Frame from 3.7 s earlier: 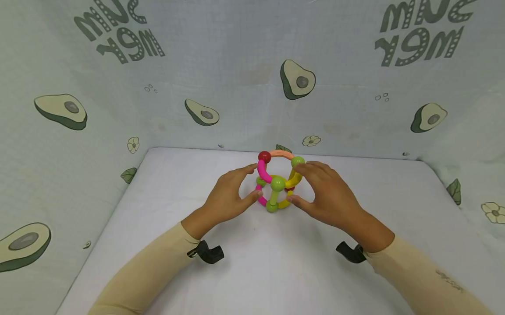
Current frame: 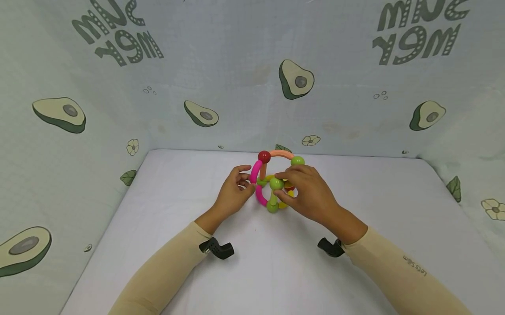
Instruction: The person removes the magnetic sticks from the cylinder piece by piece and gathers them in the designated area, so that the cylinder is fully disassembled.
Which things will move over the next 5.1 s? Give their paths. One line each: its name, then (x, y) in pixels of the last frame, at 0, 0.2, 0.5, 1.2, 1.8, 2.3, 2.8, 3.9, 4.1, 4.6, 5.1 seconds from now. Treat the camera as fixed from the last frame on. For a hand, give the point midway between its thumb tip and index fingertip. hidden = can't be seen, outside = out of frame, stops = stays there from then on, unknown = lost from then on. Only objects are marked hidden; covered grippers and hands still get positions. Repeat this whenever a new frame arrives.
pink curved magnetic stick: (255, 171) (256, 173) (256, 173) (256, 173) (257, 176) (260, 182) (263, 186) (278, 190) (279, 190) (287, 187) (291, 184)
red magnetic ball: (264, 157) (264, 157) (264, 157) (265, 158) (262, 160) (261, 164) (260, 169) (266, 177) (266, 179) (270, 180) (275, 180)
peach curved magnetic stick: (282, 153) (282, 153) (282, 153) (282, 154) (279, 153) (274, 154) (270, 156) (261, 161) (261, 162) (258, 166) (258, 170)
peach straight magnetic stick: (264, 171) (264, 171) (264, 171) (264, 172) hidden hidden hidden (263, 192) (264, 193) (268, 194) (273, 195)
left hand: (262, 177) (262, 180) (261, 184) (267, 187) (267, 190) (265, 194) (264, 198) (267, 210) (267, 211) (270, 214) (276, 217)
right hand: (285, 187) (292, 185) (308, 188) (297, 204) (294, 202) (293, 203) (294, 203) (305, 193) (305, 192) (303, 190) (301, 190)

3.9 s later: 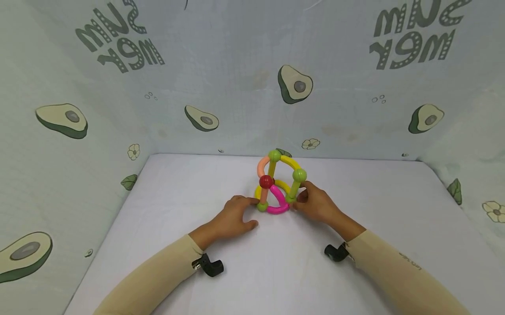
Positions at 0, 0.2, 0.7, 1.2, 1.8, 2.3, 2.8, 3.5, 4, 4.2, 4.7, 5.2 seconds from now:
pink curved magnetic stick: (279, 194) (280, 194) (287, 191) (291, 187) (291, 187) (290, 188) (293, 196) (291, 197) (290, 198) (289, 198) (291, 198) (312, 197)
peach straight magnetic stick: (264, 196) (265, 197) (269, 198) (273, 199) stops
left hand: (267, 214) (268, 215) (271, 218) (276, 221) (277, 191) (289, 187) stops
right hand: (305, 197) (305, 196) (303, 194) (301, 194) (305, 188) (302, 189) (302, 194) (297, 200) (295, 202) (295, 202) (298, 202) (319, 200)

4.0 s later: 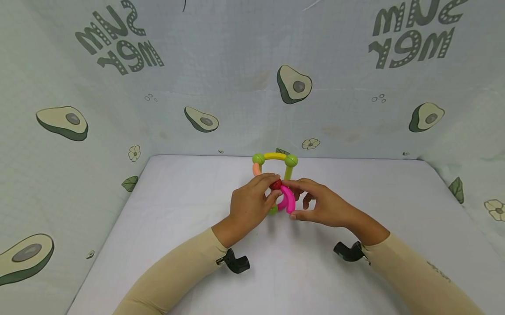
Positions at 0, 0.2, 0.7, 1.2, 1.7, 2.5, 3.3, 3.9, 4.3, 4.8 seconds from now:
pink curved magnetic stick: (290, 198) (289, 198) (291, 198) (312, 197) (327, 195) (344, 197) (347, 202) stops
left hand: (290, 186) (290, 186) (290, 186) (290, 186) (289, 186) (290, 186) (290, 186) (288, 185) (274, 181) (272, 179)
right hand: (296, 202) (295, 202) (298, 202) (319, 200) (335, 197) (351, 199) (353, 205) (353, 201) (337, 190) (308, 188)

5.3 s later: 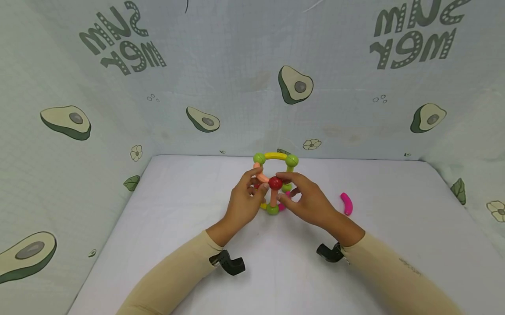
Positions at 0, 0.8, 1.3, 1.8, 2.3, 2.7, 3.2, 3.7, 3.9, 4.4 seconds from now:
left hand: (275, 178) (275, 178) (274, 178) (272, 177) (268, 180) (260, 179) (256, 178) (269, 191) (280, 196) (286, 201)

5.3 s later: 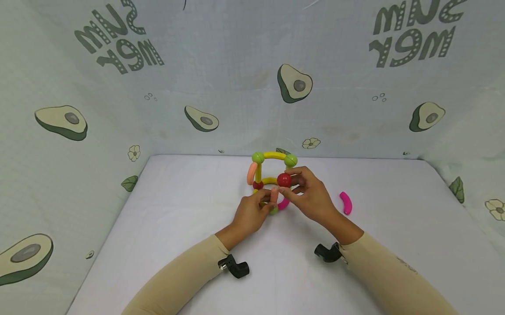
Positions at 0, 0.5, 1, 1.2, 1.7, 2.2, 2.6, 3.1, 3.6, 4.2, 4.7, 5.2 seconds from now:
red magnetic ball: (284, 180) (307, 176) (319, 169) (321, 163) (316, 163) (314, 164) stops
right hand: (293, 183) (316, 177) (328, 168) (331, 162) (327, 164) (325, 166) (324, 165) (325, 167) (327, 161) (313, 174) (287, 191) (283, 194)

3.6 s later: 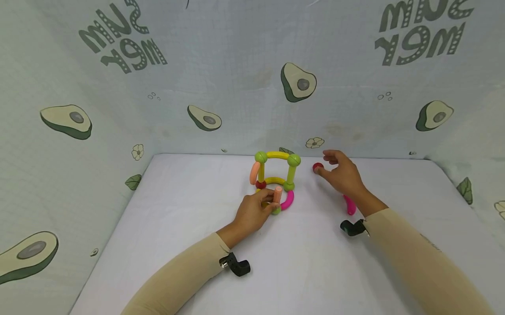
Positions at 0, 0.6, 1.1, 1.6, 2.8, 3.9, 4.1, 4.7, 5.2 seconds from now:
peach straight magnetic stick: (278, 196) (278, 196) (278, 196) (277, 196) (278, 197) (290, 191) (292, 189) (300, 189) (313, 187)
right hand: (331, 160) (316, 174) (290, 192) (286, 194) (288, 194) (307, 189) (313, 190) (325, 193) (338, 191)

